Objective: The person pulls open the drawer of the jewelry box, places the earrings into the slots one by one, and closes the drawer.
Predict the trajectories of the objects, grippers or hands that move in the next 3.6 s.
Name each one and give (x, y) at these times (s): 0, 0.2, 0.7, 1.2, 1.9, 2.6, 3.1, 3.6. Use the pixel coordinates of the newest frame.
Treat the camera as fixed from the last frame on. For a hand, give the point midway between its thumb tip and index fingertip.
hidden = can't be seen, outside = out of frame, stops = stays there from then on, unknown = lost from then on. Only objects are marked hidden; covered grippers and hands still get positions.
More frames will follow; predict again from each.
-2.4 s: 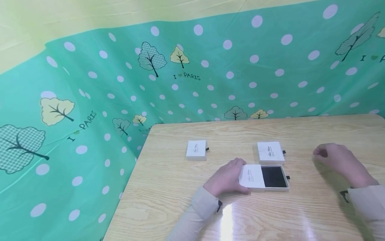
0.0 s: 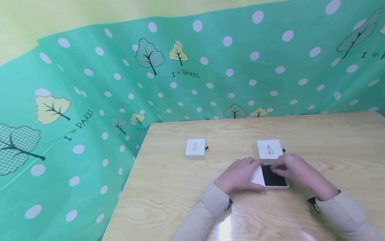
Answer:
right hand: (272, 173) (272, 174) (276, 176) (276, 177) (275, 177) (285, 167) (297, 160) (304, 156)

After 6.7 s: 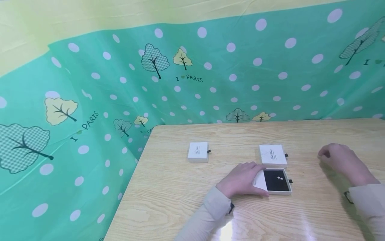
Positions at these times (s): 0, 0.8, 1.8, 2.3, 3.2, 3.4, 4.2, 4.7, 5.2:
small pearl earring: (319, 157) (307, 154) (289, 158) (279, 165) hidden hidden hidden hidden (269, 177)
right hand: (322, 157) (310, 156) (290, 162) (280, 169) (270, 179) (268, 179) (266, 178) (266, 175) (279, 171)

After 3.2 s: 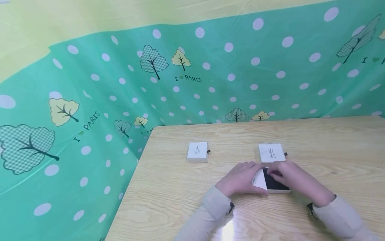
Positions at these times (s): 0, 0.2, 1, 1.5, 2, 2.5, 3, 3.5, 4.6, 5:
right hand: (269, 178) (268, 178) (265, 177) (265, 174) (279, 170) (284, 171) (285, 177) (286, 183) stops

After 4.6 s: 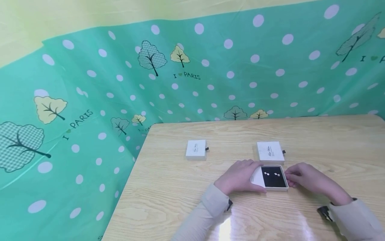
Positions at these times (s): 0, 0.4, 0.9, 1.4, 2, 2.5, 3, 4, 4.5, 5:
white jewelry box with sliding drawer: (263, 177) (262, 177) (260, 178) (257, 177) (256, 177) (255, 177) (254, 177) stops
left hand: (265, 179) (265, 178) (264, 178) (265, 179) (264, 180) (264, 180) (260, 175) (246, 180) stops
right hand: (286, 179) (284, 180) (277, 182) (270, 182) (263, 181) (260, 178) (260, 172) (256, 179) stops

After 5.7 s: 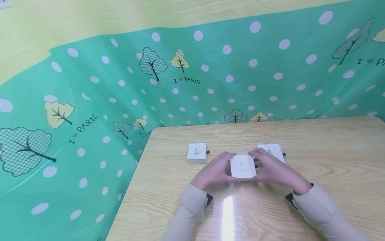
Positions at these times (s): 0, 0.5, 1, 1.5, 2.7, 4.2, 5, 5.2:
white jewelry box with sliding drawer: (243, 167) (240, 160) (239, 158) (239, 156) stops
left hand: (237, 168) (233, 162) (232, 159) (230, 158) (228, 154) (197, 152) (195, 154) (195, 154)
right hand: (250, 168) (245, 161) (243, 159) (243, 157) (237, 154) (205, 152) (199, 152) (200, 152)

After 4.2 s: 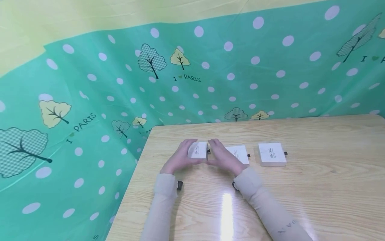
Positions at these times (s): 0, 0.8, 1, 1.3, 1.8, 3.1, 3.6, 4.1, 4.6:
white jewelry box with sliding drawer: (197, 151) (197, 151) (197, 151) (197, 151) (198, 151) (215, 154) (227, 160) (235, 167) (239, 172)
left hand: (197, 151) (195, 153) (195, 153) (196, 154) (195, 153) (212, 156) (224, 163) (232, 170) (237, 175)
right hand: (205, 151) (199, 151) (200, 152) (200, 152) (201, 152) (219, 157) (233, 163) (242, 169) (246, 175)

